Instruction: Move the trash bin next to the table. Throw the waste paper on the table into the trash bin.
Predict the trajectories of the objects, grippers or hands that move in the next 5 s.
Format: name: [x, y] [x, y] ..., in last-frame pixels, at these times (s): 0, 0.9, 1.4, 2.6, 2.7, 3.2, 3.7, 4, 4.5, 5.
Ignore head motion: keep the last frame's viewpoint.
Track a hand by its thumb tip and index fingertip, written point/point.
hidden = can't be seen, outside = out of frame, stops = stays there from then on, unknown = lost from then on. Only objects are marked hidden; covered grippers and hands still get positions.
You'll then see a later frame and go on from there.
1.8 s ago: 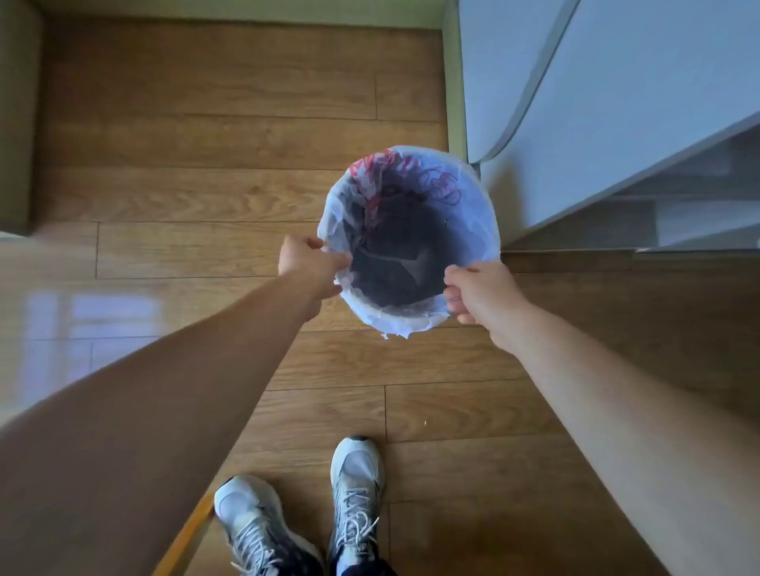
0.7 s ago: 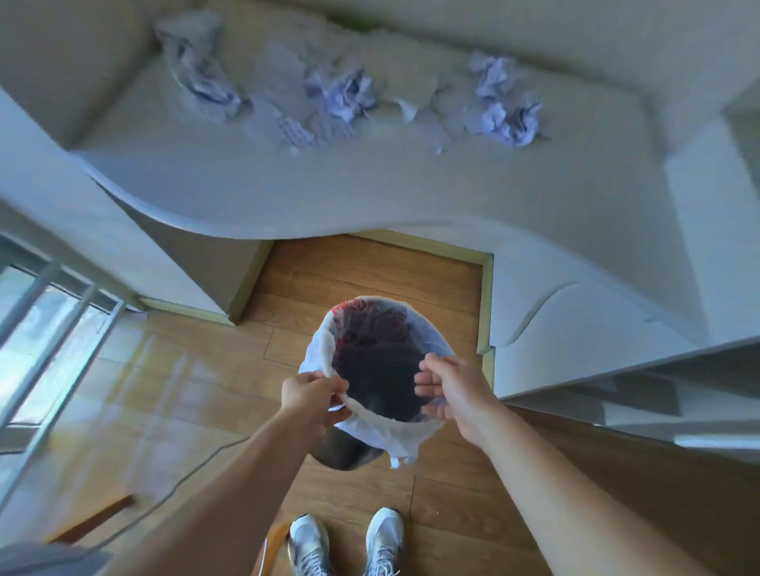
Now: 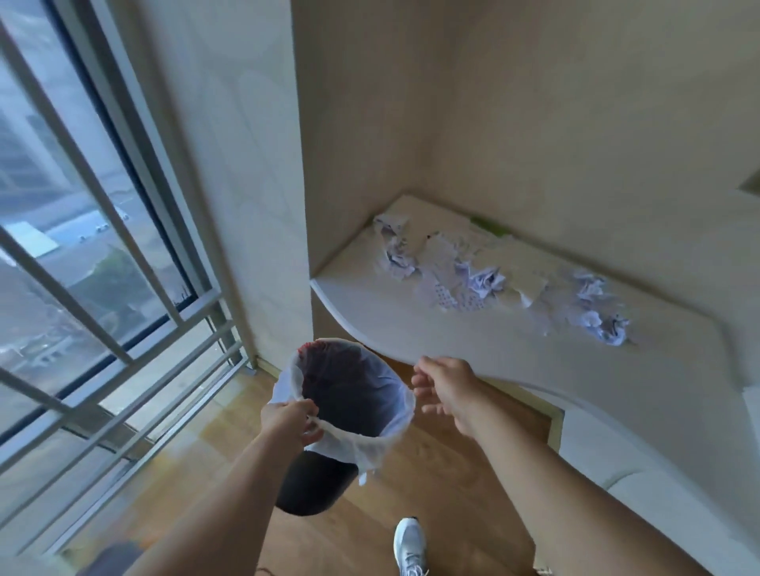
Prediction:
black trash bin with white liner: [338, 418] [331, 350] [327, 353] [337, 357] [338, 356] [336, 350] [341, 355] [345, 354] [347, 356] [345, 360]
long crumpled paper wad: [395, 247] [395, 257] [396, 267] [343, 377] [343, 377] [343, 377] [343, 377] [343, 377] [343, 377] hidden
bunch of torn printed paper sheets: [463, 276] [463, 276] [463, 276] [463, 276] [463, 276] [463, 276] [463, 276] [458, 275] [409, 306] [373, 322]
left hand: [316, 415]/[307, 413] [309, 363]/[305, 358] [309, 362]/[310, 363] [320, 358]/[320, 360] [322, 358]/[322, 360] [318, 356]/[317, 356] [326, 358]/[327, 358] [331, 359]/[333, 357] stops
right hand: [420, 360]/[413, 374] [378, 247]/[381, 203] [381, 264]/[379, 229] [368, 278]/[362, 255] [376, 275]/[368, 252] [358, 277]/[349, 259] [372, 296]/[368, 269] [428, 257]/[441, 235] [386, 313]/[368, 281] [386, 338]/[343, 336]

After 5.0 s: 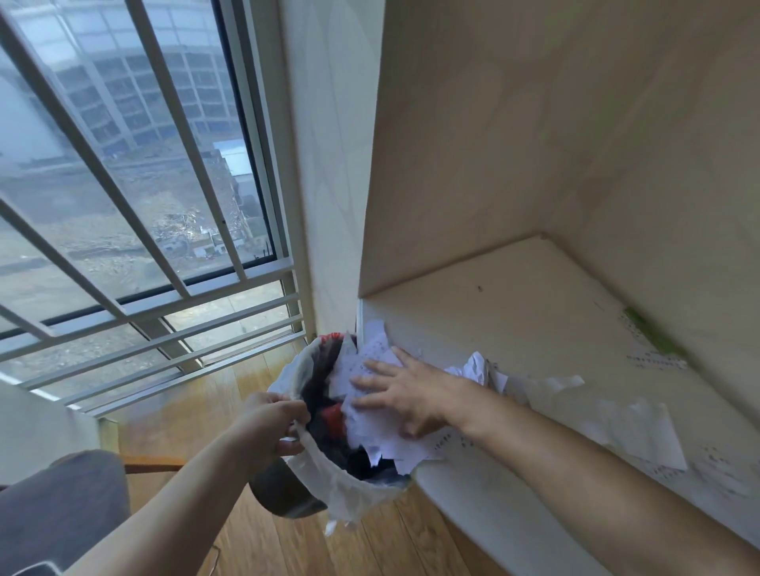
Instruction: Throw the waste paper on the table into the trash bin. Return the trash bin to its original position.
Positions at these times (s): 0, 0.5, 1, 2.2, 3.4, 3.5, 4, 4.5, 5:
black trash bin with white liner: [327, 433] [331, 434] [330, 436] [335, 443] [272, 442] [255, 435] [230, 344] [402, 297] [428, 283]
bunch of torn printed paper sheets: [386, 404] [391, 400] [372, 425] [425, 299] stops
torn white tissue sheet: [623, 425] [623, 425] [623, 425] [631, 423] [428, 310] stops
left hand: [307, 427]/[303, 422] [318, 419]/[317, 419] [310, 422]/[309, 420] [317, 428]/[314, 429] [216, 441]/[214, 437] [192, 431]/[188, 432] [69, 339]/[47, 328] [317, 303]/[305, 286] [354, 264]/[361, 287]
right hand: [403, 426]/[350, 394] [416, 413]/[456, 350] [366, 438]/[317, 403] [524, 385]/[547, 360] [318, 423]/[315, 405] [326, 414]/[329, 396] [343, 318]/[340, 315] [534, 258]/[556, 249] [553, 216]/[544, 226]

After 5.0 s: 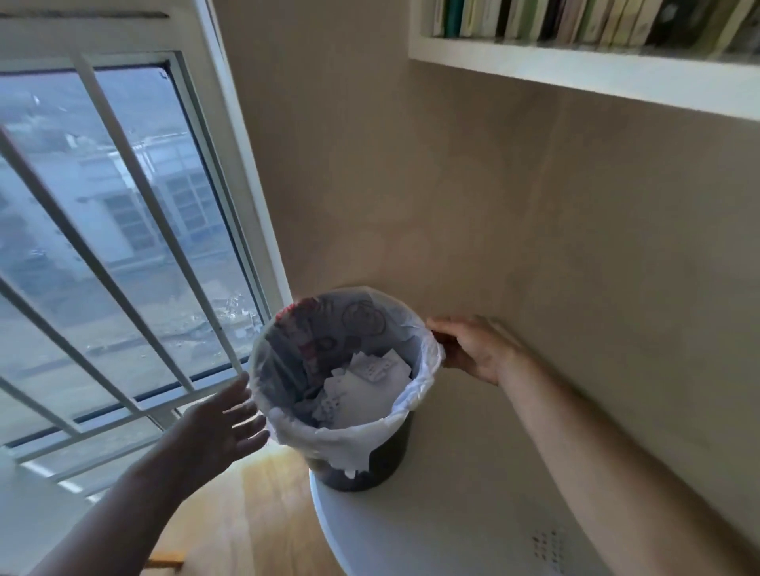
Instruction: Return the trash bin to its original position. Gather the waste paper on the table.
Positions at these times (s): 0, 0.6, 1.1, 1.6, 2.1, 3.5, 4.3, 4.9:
green wrapper: [587, 412] [587, 412] [587, 412] hidden hidden outside outside [550, 575]
small printed paper scrap: [586, 442] [586, 442] [586, 442] hidden hidden [632, 557] [604, 469] [604, 469]
left hand: [253, 382]/[266, 397] [430, 455]/[432, 452] [457, 432]/[441, 411] [568, 533]/[551, 481] outside/[562, 521] outside/[602, 523] outside/[561, 506] outside/[537, 508]
right hand: [425, 328]/[420, 336] [444, 382]/[427, 367] [479, 429]/[451, 408] [559, 416]/[548, 387] [576, 469]/[570, 440] outside/[649, 563] outside outside

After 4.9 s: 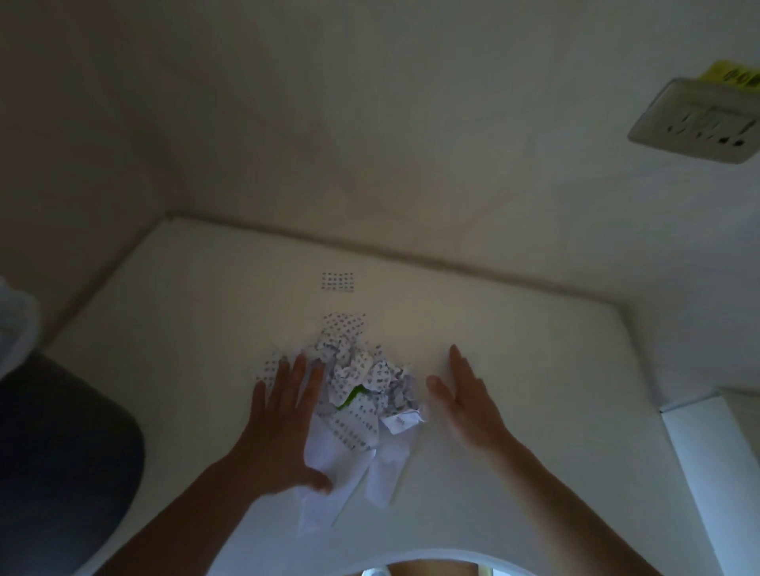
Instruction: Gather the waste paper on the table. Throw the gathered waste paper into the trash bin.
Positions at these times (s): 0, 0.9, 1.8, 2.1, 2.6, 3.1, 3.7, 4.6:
black trash bin with white liner: [57, 439] [57, 439] [57, 439] [57, 439] [57, 439] outside outside outside
pile of crumpled printed paper: [360, 401] [335, 373] [231, 440] [200, 479] stops
small printed paper scrap: [337, 281] [337, 296] [267, 350] [277, 353] stops
left hand: [338, 487]/[306, 361] [368, 468]/[306, 368] [254, 477]/[199, 392] [252, 397]/[216, 354] outside outside unknown
right hand: [431, 378]/[454, 347] [308, 316]/[320, 295] [251, 366]/[272, 335] [244, 328]/[267, 303] outside outside outside outside

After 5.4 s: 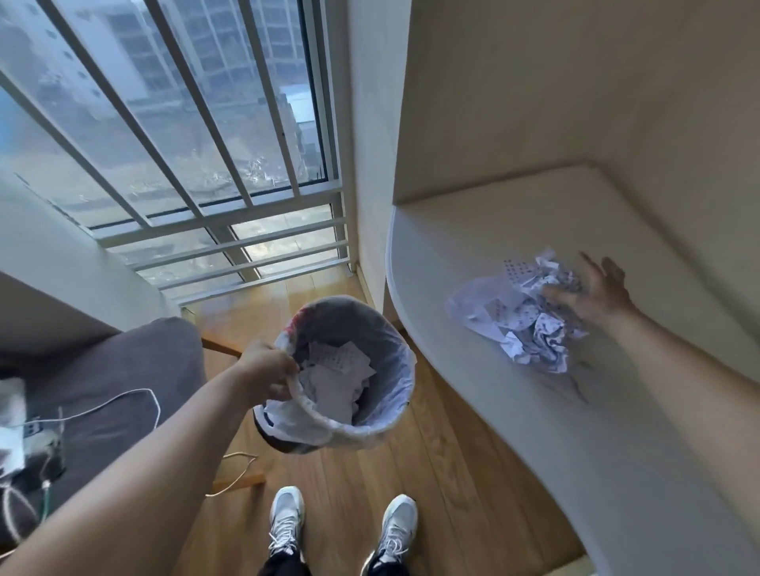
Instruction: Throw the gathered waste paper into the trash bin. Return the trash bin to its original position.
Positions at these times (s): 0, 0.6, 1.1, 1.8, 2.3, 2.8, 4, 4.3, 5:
black trash bin with white liner: [341, 375] [369, 375] [378, 374] [392, 387] [393, 377] [388, 366] [350, 364] [348, 408] [429, 572]
pile of crumpled printed paper: [528, 315] [482, 334] [430, 357] [417, 359] [375, 382] stops
green wrapper: hidden hidden hidden [394, 345] [369, 378] [369, 378] [369, 378] [369, 378] hidden
small printed paper scrap: [596, 304] [596, 304] [596, 304] [596, 304] [602, 298] [521, 290] [369, 389] stops
left hand: [294, 373]/[292, 372] [325, 376]/[322, 373] [335, 372]/[335, 371] [353, 379]/[351, 379] [353, 367]/[352, 367] [350, 363]/[348, 362] [309, 362]/[308, 356] [293, 388]/[301, 383] [398, 518]/[401, 509]
right hand: [541, 290]/[577, 258] [466, 308]/[477, 273] [400, 355]/[374, 315] [434, 344]/[457, 317] [556, 297]/[584, 272] [500, 308]/[509, 282] [404, 402]/[413, 389] [414, 458]/[437, 451] outside

